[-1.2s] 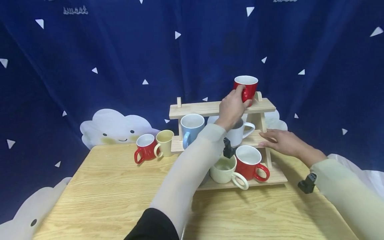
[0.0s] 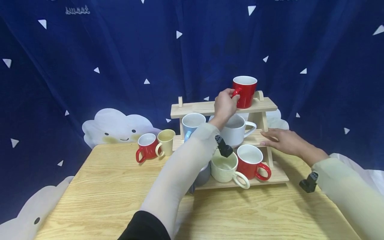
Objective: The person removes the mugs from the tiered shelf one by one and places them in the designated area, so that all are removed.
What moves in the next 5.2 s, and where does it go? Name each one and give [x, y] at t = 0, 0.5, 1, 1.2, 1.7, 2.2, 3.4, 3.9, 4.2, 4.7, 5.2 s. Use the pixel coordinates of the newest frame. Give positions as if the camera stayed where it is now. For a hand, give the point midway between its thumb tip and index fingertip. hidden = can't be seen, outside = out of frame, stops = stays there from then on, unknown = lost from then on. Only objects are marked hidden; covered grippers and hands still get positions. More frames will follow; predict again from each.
red mug with white interior: [244, 91] [240, 92] [222, 82] [214, 81] [191, 82] [165, 88] [124, 119] [120, 131] [120, 137] [124, 144] [127, 147]
left hand: [238, 93] [230, 91] [212, 84] [204, 83] [179, 84] [154, 90] [116, 124] [112, 137] [112, 143] [117, 151] [121, 155]

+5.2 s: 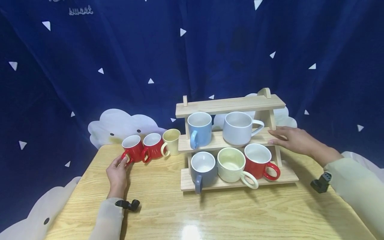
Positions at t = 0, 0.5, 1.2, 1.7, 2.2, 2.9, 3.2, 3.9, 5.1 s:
left hand: [127, 155] [128, 155] [128, 155] [127, 151] [139, 143] [164, 137] [174, 136] [194, 139] [190, 137]

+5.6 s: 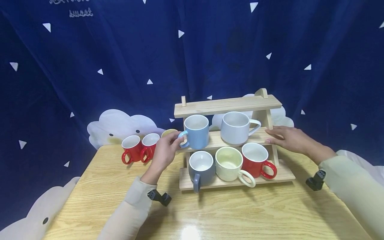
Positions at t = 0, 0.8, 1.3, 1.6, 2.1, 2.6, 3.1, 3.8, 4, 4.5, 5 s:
light blue mug: [196, 131] [174, 129] [150, 127] [140, 126] [119, 127] [104, 133] [103, 141] [110, 148] [111, 149] stops
left hand: [186, 137] [162, 135] [139, 135] [128, 134] [108, 136] [96, 143] [97, 150] [104, 157] stops

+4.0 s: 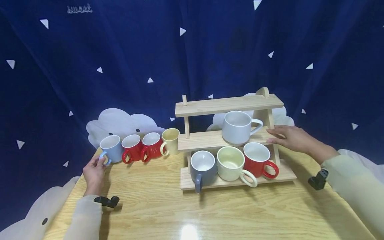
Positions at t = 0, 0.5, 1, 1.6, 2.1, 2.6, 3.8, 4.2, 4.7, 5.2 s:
left hand: [105, 156] [107, 158] [105, 157] [109, 148] [132, 136] [152, 131] [205, 127] [224, 124] [247, 123] [261, 122]

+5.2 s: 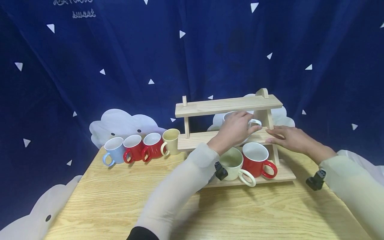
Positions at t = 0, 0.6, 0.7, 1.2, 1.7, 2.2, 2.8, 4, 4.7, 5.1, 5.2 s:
wide white mug: [236, 127] [236, 127] [235, 127] [229, 128] [226, 129] [223, 130] [221, 130] [207, 126] [169, 130] [155, 138] [155, 142]
left hand: [259, 122] [260, 125] [259, 127] [254, 133] [241, 136] [225, 139] [216, 137] [194, 130] [155, 137] [143, 146] [144, 148]

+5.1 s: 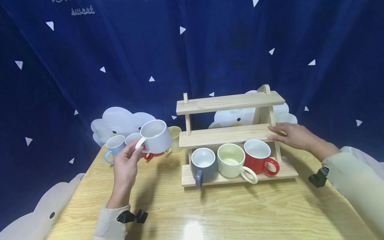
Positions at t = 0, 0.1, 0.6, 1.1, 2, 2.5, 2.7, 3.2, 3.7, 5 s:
wide white mug: [157, 136] [157, 139] [166, 152] [169, 157] [172, 161] stops
left hand: [144, 143] [145, 146] [155, 159] [160, 163] [165, 169] [167, 171] [167, 171] [165, 169] [180, 175] [199, 178]

